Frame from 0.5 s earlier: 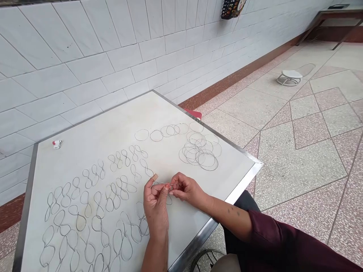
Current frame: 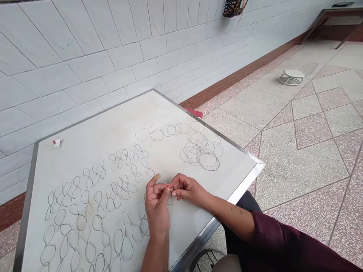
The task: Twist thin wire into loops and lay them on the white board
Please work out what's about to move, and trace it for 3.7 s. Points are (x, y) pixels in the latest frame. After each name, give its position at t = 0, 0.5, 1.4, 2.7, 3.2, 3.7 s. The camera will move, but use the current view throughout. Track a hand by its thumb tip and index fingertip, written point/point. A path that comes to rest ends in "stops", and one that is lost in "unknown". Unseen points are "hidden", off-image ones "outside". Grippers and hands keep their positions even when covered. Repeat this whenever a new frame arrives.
thin figure-eight wire: (167, 190) (167, 190) (167, 191) (186, 220) (186, 217) (172, 186)
left hand: (168, 185)/(158, 175) (166, 185)/(159, 177) (169, 186)/(160, 177) (189, 221)/(171, 198) (189, 223)/(177, 206) (149, 239)/(153, 223)
right hand: (171, 195)/(174, 189) (171, 196)/(174, 188) (173, 187)/(175, 190) (192, 227)/(187, 215) (189, 218)/(188, 208) (174, 190)/(170, 182)

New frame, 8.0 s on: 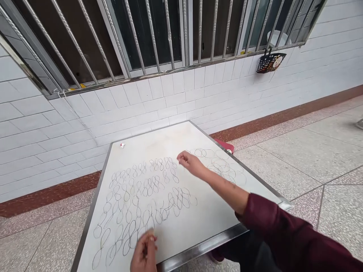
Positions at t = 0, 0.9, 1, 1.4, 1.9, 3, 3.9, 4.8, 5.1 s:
thin wire loop: (176, 159) outside outside outside outside outside outside outside outside
right hand: (181, 159)/(179, 159) (193, 265)/(184, 264) outside outside outside outside outside outside outside

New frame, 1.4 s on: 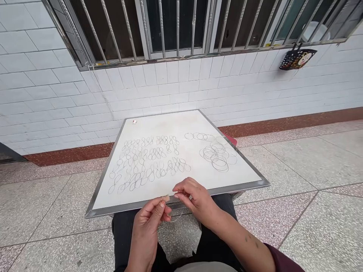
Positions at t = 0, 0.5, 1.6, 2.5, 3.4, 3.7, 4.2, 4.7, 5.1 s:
thin wire loop: (173, 209) (173, 218) (172, 209) (176, 215) (173, 211) (173, 211) (171, 212) (169, 212) (167, 210)
left hand: (164, 202)/(167, 199) (170, 212)/(175, 216) (164, 207)/(156, 192) (176, 212)/(164, 192) (182, 216)/(167, 191) (180, 214)/(169, 194) (172, 210)/(162, 195) (169, 208)/(157, 195) (166, 209)/(156, 195)
right hand: (176, 194)/(172, 192) (179, 206)/(171, 208) (183, 197)/(177, 206) (184, 216)/(166, 199) (177, 220)/(172, 202) (178, 220)/(171, 200) (176, 217)/(177, 211) (173, 212)/(170, 214) (174, 213)/(168, 216)

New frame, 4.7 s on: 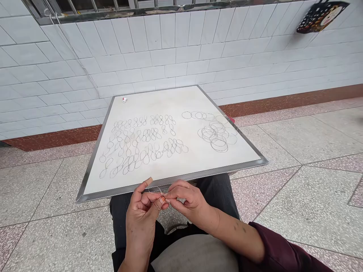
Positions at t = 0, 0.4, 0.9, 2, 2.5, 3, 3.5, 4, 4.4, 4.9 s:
thin wire loop: (163, 199) (162, 197) (160, 196) (168, 195) (168, 193) (157, 192) (156, 191) (158, 189) (159, 190) (160, 192)
left hand: (163, 196)/(150, 181) (160, 196)/(148, 181) (158, 195)/(146, 180) (173, 199)/(156, 177) (172, 197)/(162, 180) (156, 188)/(142, 176) (154, 188)/(140, 178) (157, 186)/(146, 178) (157, 187)/(149, 177) (158, 189)/(151, 178)
right hand: (168, 199)/(165, 202) (170, 199)/(163, 203) (169, 205)/(162, 205) (165, 195)/(169, 188) (166, 187)/(170, 187) (163, 194)/(165, 196) stops

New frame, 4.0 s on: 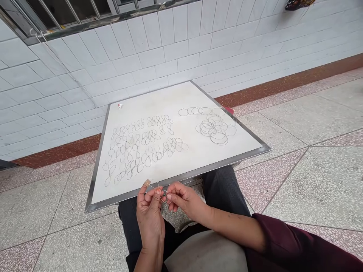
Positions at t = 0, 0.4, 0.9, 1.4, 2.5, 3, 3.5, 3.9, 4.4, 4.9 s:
left hand: (159, 188)/(148, 181) (159, 190)/(151, 181) (160, 191)/(153, 181) (161, 193)/(149, 181) (162, 193)/(152, 184) (160, 192)/(152, 184) (163, 193)/(151, 181) (166, 194)/(155, 181) (167, 193)/(161, 185) (172, 195)/(161, 183)

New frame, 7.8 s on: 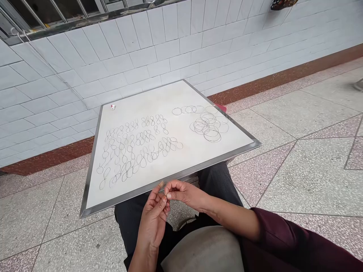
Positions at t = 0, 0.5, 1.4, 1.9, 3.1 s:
left hand: (165, 196)/(162, 184) (163, 196)/(157, 183) (164, 195)/(152, 182) (165, 194)/(156, 182) (166, 196)/(156, 184)

